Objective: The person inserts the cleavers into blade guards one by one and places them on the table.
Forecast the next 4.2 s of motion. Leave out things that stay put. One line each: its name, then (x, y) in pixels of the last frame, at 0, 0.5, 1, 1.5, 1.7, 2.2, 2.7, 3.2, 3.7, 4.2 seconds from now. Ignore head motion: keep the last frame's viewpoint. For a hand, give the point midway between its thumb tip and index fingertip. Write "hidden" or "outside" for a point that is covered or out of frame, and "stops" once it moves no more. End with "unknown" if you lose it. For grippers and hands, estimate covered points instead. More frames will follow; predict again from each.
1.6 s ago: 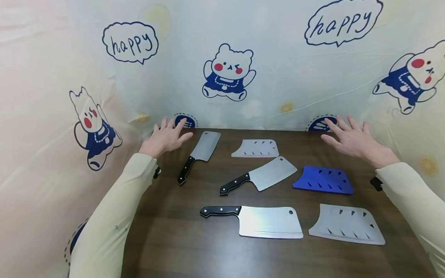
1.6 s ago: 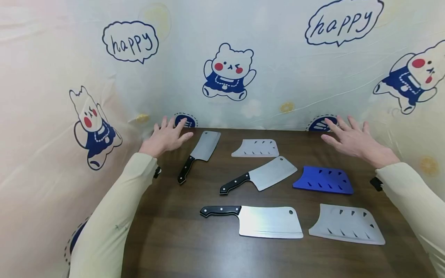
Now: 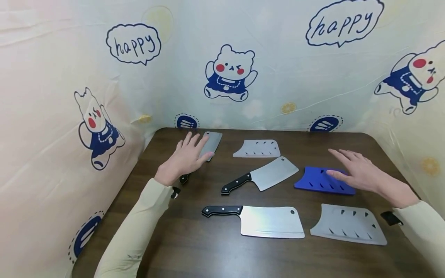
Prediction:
steel cleaver with black handle: (259, 220) (259, 220) (259, 220) (259, 220) (258, 219) (250, 206) (248, 183) (250, 163) (249, 152) (249, 152)
translucent white blade guard: (350, 225) (350, 225) (350, 225) (345, 223) (344, 222) (343, 220) (337, 204) (323, 190) (319, 179) (315, 179)
left hand: (204, 145) (226, 167) (229, 203) (227, 214) (226, 212) (221, 196) (221, 179) (221, 163) (214, 155) (213, 155)
right hand: (323, 163) (319, 193) (333, 214) unknown

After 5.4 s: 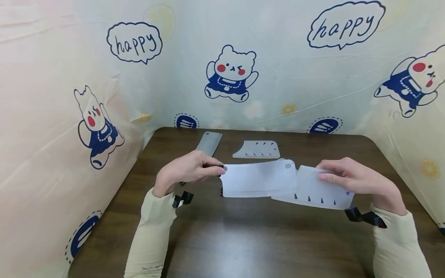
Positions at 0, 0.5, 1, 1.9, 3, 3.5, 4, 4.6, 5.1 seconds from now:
steel cleaver with black handle: (246, 178) (237, 185) (229, 170) (237, 174) (253, 173) (257, 184) (262, 201) (265, 209) (266, 214)
translucent white blade guard: (317, 188) (303, 191) (298, 163) (299, 168) (272, 172) (273, 183) (277, 202) (279, 209) (282, 214)
left hand: (218, 175) (213, 177) (198, 166) (206, 168) (227, 172) (229, 184) (235, 200) (238, 207) (239, 209)
right hand: (312, 179) (297, 183) (315, 148) (316, 144) (287, 153) (283, 168) (287, 191) (288, 199) (290, 201)

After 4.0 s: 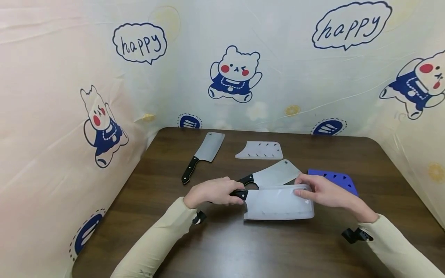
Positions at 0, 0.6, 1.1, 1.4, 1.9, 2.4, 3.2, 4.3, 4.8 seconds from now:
steel cleaver with black handle: (265, 202) (268, 210) (269, 215) stops
translucent white blade guard: (280, 203) (282, 210) (285, 216) stops
blue blade guard: (336, 180) (336, 180) (336, 180) (336, 180) (336, 180) (336, 180) (328, 183) (330, 181) (325, 180)
left hand: (238, 200) (241, 207) (242, 209) (241, 204) (240, 189) (235, 183) (230, 185) (225, 182) (225, 172)
right hand: (290, 192) (291, 200) (294, 202) (297, 197) (303, 186) (313, 182) (323, 182) (330, 178) (332, 178)

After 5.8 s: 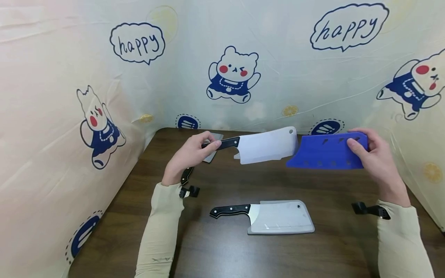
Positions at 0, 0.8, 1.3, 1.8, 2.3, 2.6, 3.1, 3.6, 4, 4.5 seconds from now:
steel cleaver with black handle: (255, 148) (252, 138) (253, 135) (252, 133) (251, 132) (252, 132) (253, 131) (253, 142) (258, 162) (256, 158)
blue blade guard: (330, 151) (332, 147) (330, 147) (328, 147) (328, 147) (328, 146) (329, 144) (331, 148) (335, 154) (320, 153)
left hand: (212, 146) (204, 140) (202, 138) (200, 137) (200, 137) (201, 137) (207, 137) (208, 146) (212, 156) (214, 150)
right hand: (343, 137) (352, 129) (350, 129) (347, 130) (350, 129) (349, 128) (351, 127) (356, 126) (359, 128) (343, 130)

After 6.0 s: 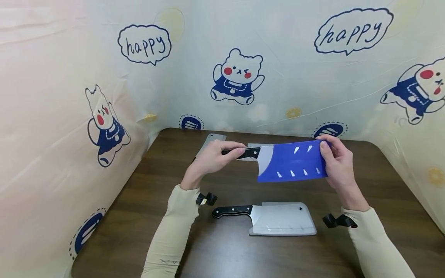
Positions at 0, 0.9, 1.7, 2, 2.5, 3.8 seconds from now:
steel cleaver with black handle: (277, 160) (284, 173) (271, 179) (266, 181) (264, 184) (264, 184)
steel cleaver with black handle: (213, 141) (213, 141) (213, 141) (213, 141) (213, 141) (214, 155)
blue blade guard: (295, 161) (300, 172) (282, 179) (278, 182) stops
translucent white blade guard: (259, 146) (259, 146) (259, 146) (259, 146) (259, 146) (270, 158)
left hand: (239, 151) (241, 171) (229, 176) (226, 176) (219, 172) (186, 171)
right hand: (313, 141) (308, 154) (288, 169) (285, 170) (278, 164) (272, 155)

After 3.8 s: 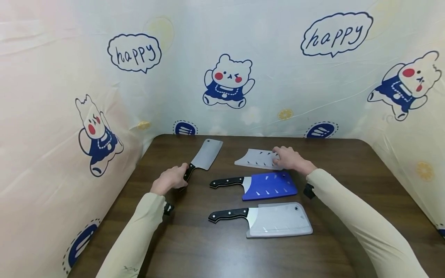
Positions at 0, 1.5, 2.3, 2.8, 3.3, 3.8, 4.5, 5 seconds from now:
steel cleaver with black handle: (204, 159) (205, 156) (212, 149) (217, 142) (226, 136) (234, 134) stops
translucent white blade guard: (259, 159) (275, 159) (283, 154) (287, 150) (292, 141) (303, 138) (307, 141) (305, 142)
left hand: (180, 176) (180, 175) (187, 162) (191, 152) (198, 147) (199, 148) (194, 147) (193, 147)
right hand: (266, 157) (281, 159) (291, 155) (292, 148) (302, 137) (318, 128) (326, 127) (324, 126)

